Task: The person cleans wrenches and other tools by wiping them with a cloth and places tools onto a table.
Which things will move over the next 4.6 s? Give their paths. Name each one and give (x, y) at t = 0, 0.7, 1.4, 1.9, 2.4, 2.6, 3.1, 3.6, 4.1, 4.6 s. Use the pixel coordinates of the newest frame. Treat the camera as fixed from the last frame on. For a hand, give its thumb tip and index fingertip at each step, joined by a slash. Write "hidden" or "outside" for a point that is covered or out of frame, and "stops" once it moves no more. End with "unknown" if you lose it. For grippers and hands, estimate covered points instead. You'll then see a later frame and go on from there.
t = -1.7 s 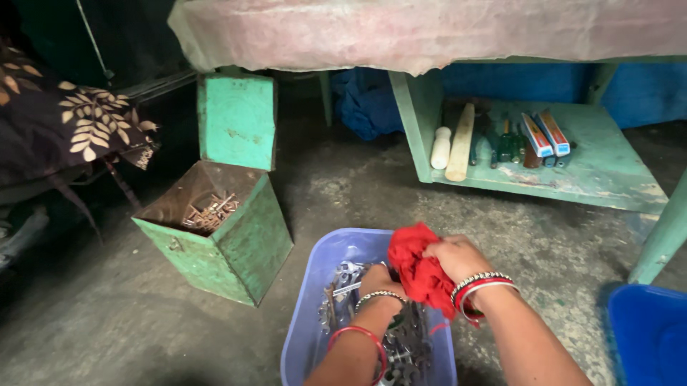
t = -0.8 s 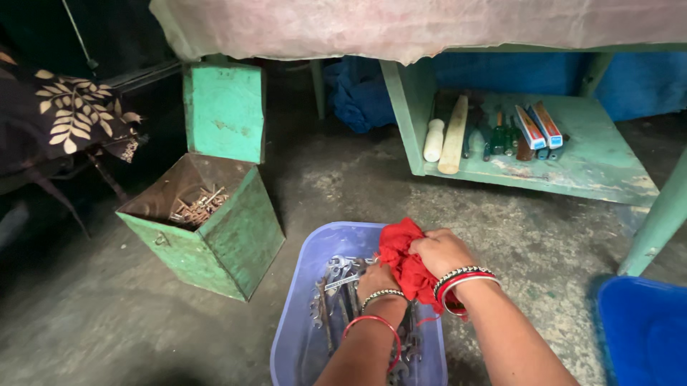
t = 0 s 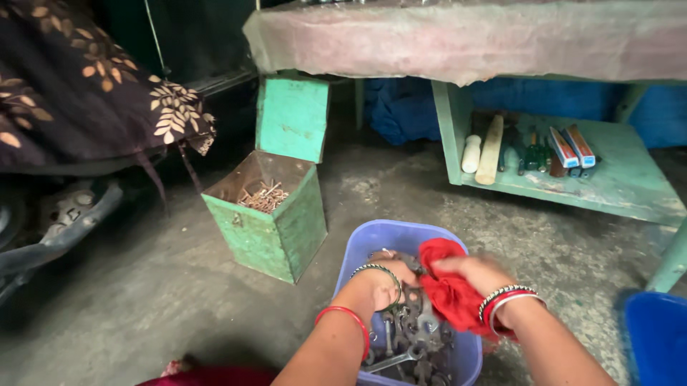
red cloth: (453, 289) (475, 275) (415, 271) (468, 247) (404, 261) (432, 248) (417, 255) (434, 253) (418, 265) (424, 280)
bunch of metal wrenches: hidden (412, 232) (384, 253) (377, 257) (397, 276) (406, 286) (392, 278) (380, 271) (378, 264) (371, 246)
left hand: (418, 281)/(407, 255) (412, 230)/(419, 229) (380, 217)/(385, 225) (369, 232)/(381, 233) (372, 224)/(404, 234) (397, 234)/(418, 235) (389, 240)/(398, 231) (368, 232)/(380, 232) (376, 230)/(390, 239) (363, 223)/(379, 224)
right hand: (445, 264)/(443, 268) (466, 269)/(464, 260) (396, 271)/(392, 270) (480, 239)/(478, 223) (405, 289)/(407, 262) (419, 265)/(421, 254) (399, 269)/(400, 257) (416, 264)/(425, 240) (402, 270)/(406, 256) (409, 278)/(405, 279)

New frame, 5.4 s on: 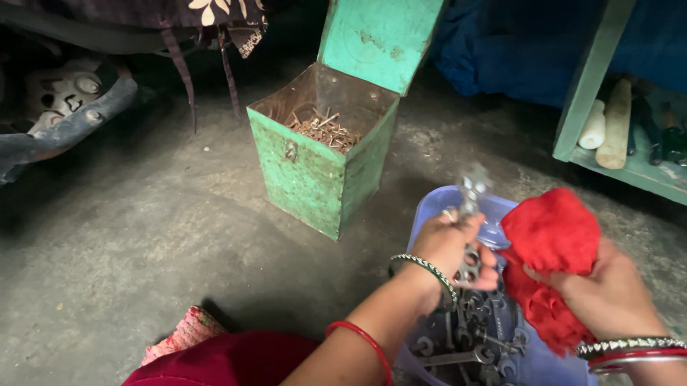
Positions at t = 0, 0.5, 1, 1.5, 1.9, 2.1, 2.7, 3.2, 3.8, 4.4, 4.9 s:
red cloth: (551, 257) (488, 279) (483, 277) (500, 269) (490, 261) (494, 255) (520, 276) (529, 229) (488, 226) (519, 248) (523, 272)
bunch of metal wrenches: (471, 223) (500, 219) (503, 232) (501, 230) (499, 228) (512, 226) (485, 245) hidden hidden (478, 240) (546, 235)
left hand: (472, 216)/(481, 223) (470, 191)/(468, 241) (477, 200)/(473, 266) (468, 207)/(458, 251) (471, 197)/(471, 255) (475, 194)/(481, 271) (492, 258)/(492, 249) (489, 265)/(481, 242) (493, 281)/(484, 263) (472, 266)/(462, 244) (499, 266)/(502, 256)
right hand: (536, 267)/(546, 238) (489, 303)/(500, 244) (497, 300)/(497, 245) (494, 278)/(492, 246) (483, 295)/(474, 275) (502, 279)/(495, 250) (523, 263)/(520, 241) (555, 240)/(575, 204) (509, 276)/(503, 234) (554, 275)/(550, 242) (528, 253)/(500, 243)

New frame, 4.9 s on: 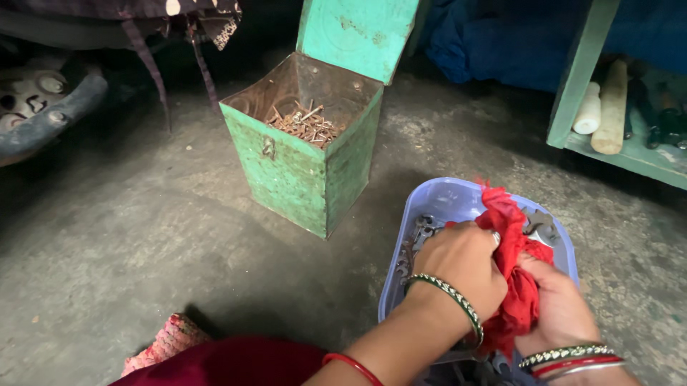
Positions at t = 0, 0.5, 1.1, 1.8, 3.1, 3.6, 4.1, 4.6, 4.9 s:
red cloth: (513, 268) (534, 252) (517, 265) (523, 254) (509, 253) (509, 269) (505, 278) (517, 267) (542, 259)
bunch of metal wrenches: (535, 229) (503, 289) (494, 259) (489, 240) (478, 252) (483, 251) (482, 249) (493, 253) (484, 239)
left hand: (488, 264)/(490, 253) (518, 277)/(511, 279) (499, 236)/(503, 243) (495, 251)/(504, 248) (481, 246)/(497, 241) (489, 242)/(500, 248) (478, 234)/(491, 241) (494, 243)/(503, 250) (484, 242)/(500, 234)
right hand: (517, 249)/(489, 238) (561, 231)/(544, 228) (527, 245)/(513, 236) (524, 240)/(540, 221) (515, 258)/(503, 225) (521, 267)/(502, 230) (519, 277)/(496, 239) (525, 271)/(502, 233) (564, 229)/(552, 211)

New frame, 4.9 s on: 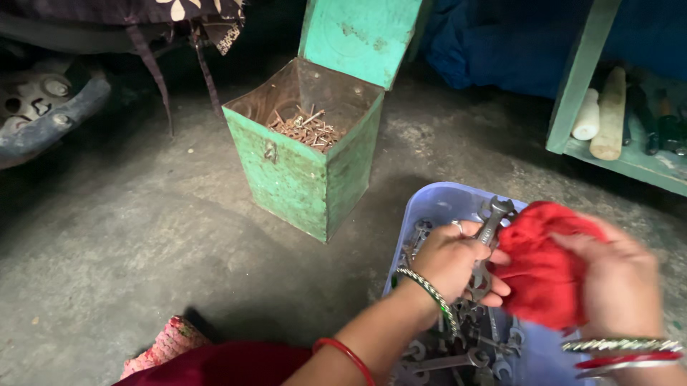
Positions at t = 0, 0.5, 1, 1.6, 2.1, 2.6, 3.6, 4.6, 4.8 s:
red cloth: (545, 266) (537, 276) (534, 285) (545, 283) (547, 266) (484, 269) (538, 268) (553, 277) (555, 279)
bunch of metal wrenches: (486, 244) (505, 257) (501, 251) (484, 239) (475, 242) (508, 231) (482, 258) (500, 266) (493, 276)
left hand: (487, 248)/(503, 240) (508, 261)/(520, 251) (502, 250)/(513, 247) (478, 228)/(492, 217) (480, 264)/(463, 228) (454, 205)/(480, 235) (480, 232)/(489, 247) (502, 261)/(497, 259) (503, 251)/(513, 278)
right hand: (567, 236)/(555, 217) (555, 246)/(571, 221) (530, 245)/(521, 253) (516, 239)/(514, 243) (570, 230)/(549, 220) (472, 287)/(465, 256) (539, 236)/(541, 213) (555, 238)/(554, 237) (545, 244)/(525, 238)

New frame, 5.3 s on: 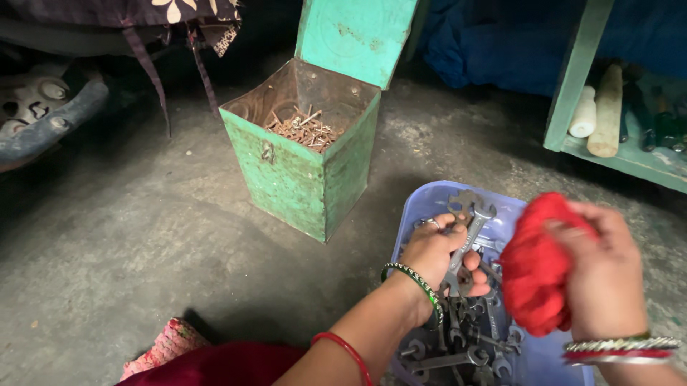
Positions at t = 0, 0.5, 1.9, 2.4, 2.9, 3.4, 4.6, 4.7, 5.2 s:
red cloth: (539, 264) (517, 255) (507, 263) (524, 260) (521, 275) (488, 275) (491, 242) (496, 243) (504, 265)
bunch of metal wrenches: (465, 242) (482, 283) (474, 243) (487, 245) (484, 315) (478, 232) (486, 212) stops
left hand: (461, 225)/(470, 229) (479, 211)/(503, 273) (456, 202)/(479, 253) (474, 215)/(489, 261) (497, 264)/(511, 280) (456, 201)/(486, 268) (434, 197)/(519, 226) (433, 189)/(527, 223) (445, 202)/(520, 236)
right hand: (571, 218)/(574, 211) (514, 255)/(511, 236) (503, 281)/(489, 256) (523, 273)/(509, 243) (513, 248)/(516, 228) (487, 304)/(461, 282) (475, 264)/(489, 228) (483, 260)/(499, 228) (484, 271)/(497, 234)

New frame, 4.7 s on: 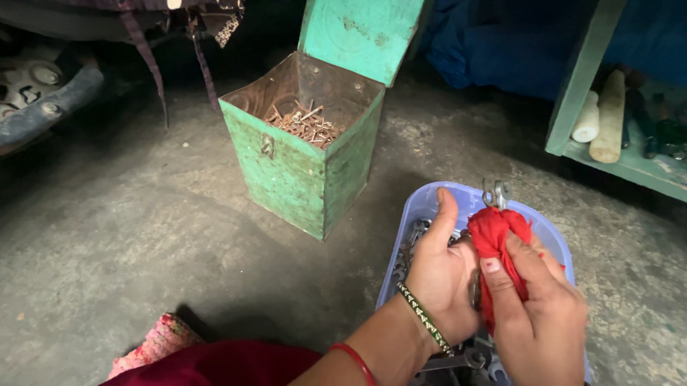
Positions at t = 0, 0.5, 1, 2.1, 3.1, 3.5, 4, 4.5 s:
red cloth: (500, 247) (508, 268) (520, 299) (518, 287) (558, 295) (474, 255) (528, 264) (533, 284)
bunch of metal wrenches: (492, 214) (496, 214) (489, 261) (496, 279) (426, 241) (435, 237) (477, 234) (448, 229)
left hand: (438, 190)/(533, 227) (449, 203)/(525, 240) (485, 215)/(507, 229) (481, 232)/(517, 252) (413, 185)/(428, 210) (418, 188)/(441, 224) (512, 236)/(519, 231) (455, 209)/(483, 223)
right hand: (487, 263)/(504, 231) (488, 275)/(501, 237) (516, 261)/(500, 252) (517, 249)/(524, 232) (607, 229)/(610, 221) (466, 273)/(489, 236) (524, 246)/(524, 235) (589, 250)/(567, 250)

